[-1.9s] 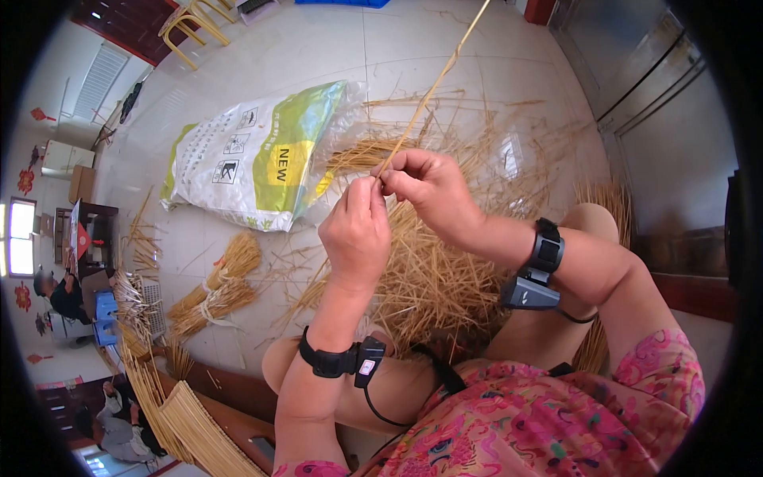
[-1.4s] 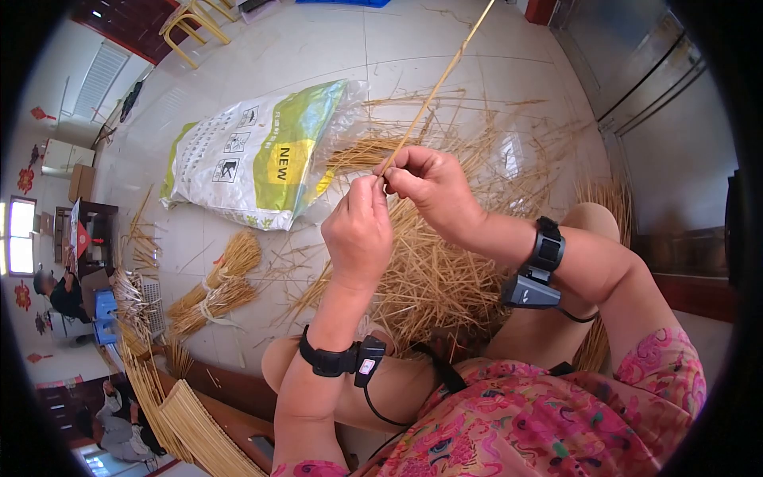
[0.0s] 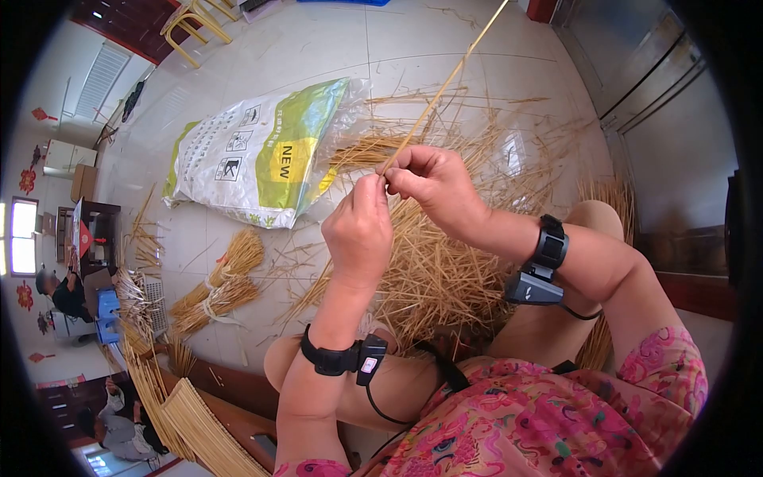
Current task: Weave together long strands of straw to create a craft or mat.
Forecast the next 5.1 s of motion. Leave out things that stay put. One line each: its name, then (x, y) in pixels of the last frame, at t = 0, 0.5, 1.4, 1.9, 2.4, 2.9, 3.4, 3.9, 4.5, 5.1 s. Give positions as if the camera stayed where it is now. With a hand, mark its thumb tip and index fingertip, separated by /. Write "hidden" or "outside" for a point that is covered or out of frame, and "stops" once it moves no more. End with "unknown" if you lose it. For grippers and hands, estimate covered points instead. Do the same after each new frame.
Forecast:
long straw stalk: (427, 110) (425, 108) (423, 110) (417, 108) (422, 93) (419, 104) (391, 99) (430, 105) (419, 101) (434, 104)
left hand: (380, 184)/(377, 180) (380, 182)/(376, 179) (384, 184)/(384, 189) (378, 184)/(384, 193) (380, 184)/(385, 199) (371, 190)/(374, 200) (341, 183)/(337, 177) (370, 187)/(366, 181) (358, 190)/(356, 186) (361, 188)/(359, 181)
right hand: (392, 176)/(393, 182) (391, 174)/(392, 178) (390, 176)/(393, 180) (390, 176)/(390, 179) (398, 152)/(399, 153) (427, 105)/(424, 109) (425, 203)/(420, 199) (388, 165)/(390, 169) (461, 73)/(457, 75) (400, 150)/(399, 149)

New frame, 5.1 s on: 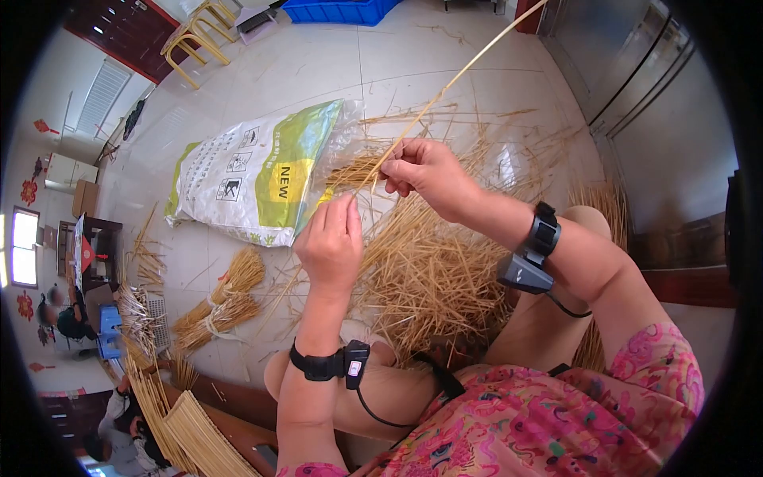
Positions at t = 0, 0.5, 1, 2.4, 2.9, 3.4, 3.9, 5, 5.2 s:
long straw stalk: (414, 124) (420, 131) (417, 132) (404, 130) (403, 118) (409, 99) (413, 114) (397, 122) (425, 135)
left hand: (350, 204)/(348, 198) (359, 207)/(356, 198) (364, 212)/(360, 202) (361, 208)/(360, 207) (369, 202)/(373, 214) (372, 191)/(374, 204) (366, 200)/(363, 197) (354, 195)/(352, 187) (352, 200)/(350, 189)
right hand: (384, 168)/(383, 167) (379, 185)/(373, 185) (379, 190)/(375, 190) (385, 173)/(376, 176) (388, 165)/(384, 175) (392, 156)/(390, 163) (383, 175)/(383, 180) (375, 251)/(385, 251) (388, 260)/(392, 255)

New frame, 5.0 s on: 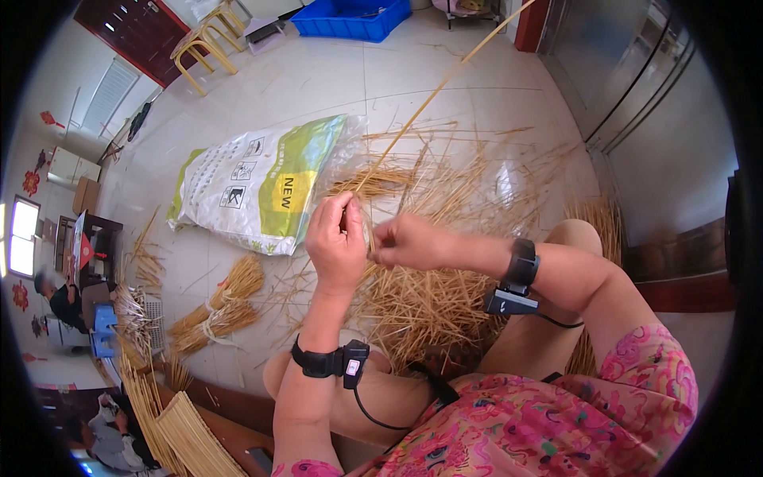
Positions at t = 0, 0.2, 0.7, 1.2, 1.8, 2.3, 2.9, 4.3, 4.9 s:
long straw stalk: (398, 137) (424, 150) (399, 162) (249, 228) (357, 171) (485, 119) hidden hidden hidden
left hand: (356, 204)/(355, 196) (354, 208)/(353, 198) (344, 213)/(342, 207) (232, 244)/(231, 239) (305, 232)/(304, 222) (359, 210)/(349, 188) (355, 252)/(352, 232) (338, 286)/(334, 284) (345, 298)/(343, 297)
right hand: (374, 258)/(384, 259) (386, 267)/(390, 263) (402, 167)/(402, 177) (529, 77)/(521, 83) (385, 262)/(377, 245) (446, 116)/(425, 125) unknown

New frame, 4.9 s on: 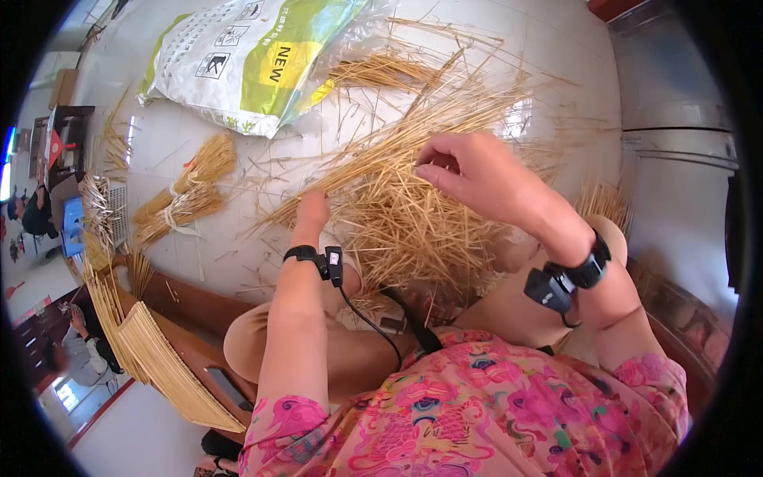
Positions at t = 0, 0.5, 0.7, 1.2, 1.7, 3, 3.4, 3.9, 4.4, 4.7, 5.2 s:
long straw stalk: hidden hidden (335, 159) (267, 168) (576, 88) (498, 107) (497, 99) (503, 95) (514, 84) stops
left hand: (326, 198)/(324, 195) (328, 179)/(327, 175) (327, 182)/(326, 178) (221, 206)/(222, 195) (432, 164)/(426, 121) (462, 214)/(468, 216) (456, 214)/(463, 214) (445, 195)/(452, 198) (446, 202)/(449, 198) (445, 205)/(444, 200) (437, 199)/(441, 197)
right hand: (430, 171)/(434, 164) (458, 144)/(462, 142) (458, 140)/(462, 138) (425, 202)/(428, 193) (519, 95)/(491, 109) (488, 116)/(482, 142) (483, 117)/(479, 145) (492, 111)/(477, 132) (505, 94)/(487, 114) (498, 101)/(482, 119) (505, 106)/(485, 124)

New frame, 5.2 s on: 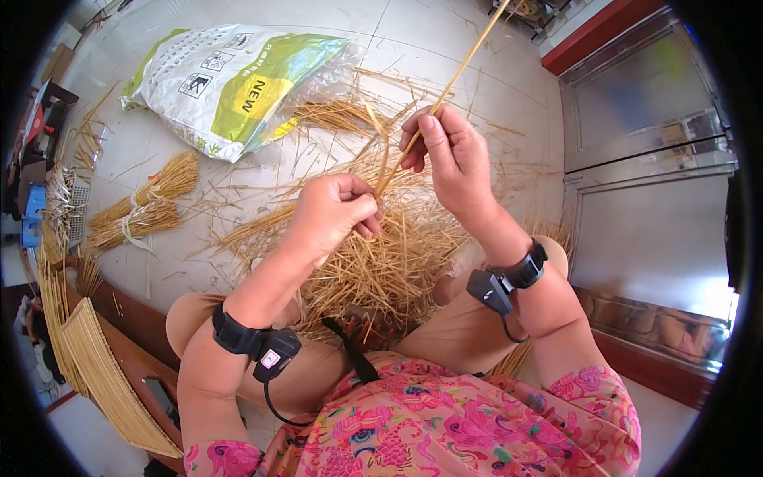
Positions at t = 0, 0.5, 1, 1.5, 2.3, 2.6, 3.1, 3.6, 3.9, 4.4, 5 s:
long straw stalk: (438, 104) (470, 97) (424, 100) (417, 100) (414, 102) (451, 100) (447, 99) (436, 103) (460, 93) (369, 88) (461, 67)
left hand: (373, 201)/(377, 200) (363, 194)/(370, 197) (376, 193)/(380, 194) (374, 196)/(379, 202) (374, 196)/(381, 197) (359, 198)/(362, 206) (370, 230)/(372, 215) (361, 174)/(366, 175) (329, 189)/(322, 177) (368, 152)/(375, 146) (368, 160)/(367, 154)
right hand: (426, 115)/(412, 133) (473, 93)/(447, 104) (402, 131)/(400, 143) (392, 142)/(399, 155) (390, 146)/(393, 156) (426, 121)/(414, 133) (438, 111)/(419, 125) (413, 123)/(397, 134) (441, 103)/(424, 117) (357, 175)/(361, 183) (404, 125)/(399, 130)

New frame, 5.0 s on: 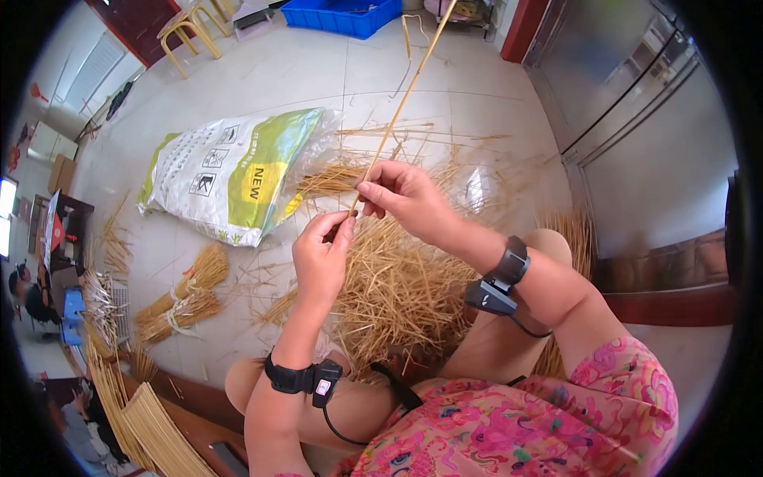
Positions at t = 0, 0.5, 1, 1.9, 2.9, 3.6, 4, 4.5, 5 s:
long straw stalk: (395, 117) (396, 130) (396, 141) (398, 144) (402, 159) stops
right hand: (362, 187)/(362, 191) (360, 199)/(353, 201) (378, 166)/(369, 171) (364, 196)/(355, 197) (368, 207)/(361, 208) stops

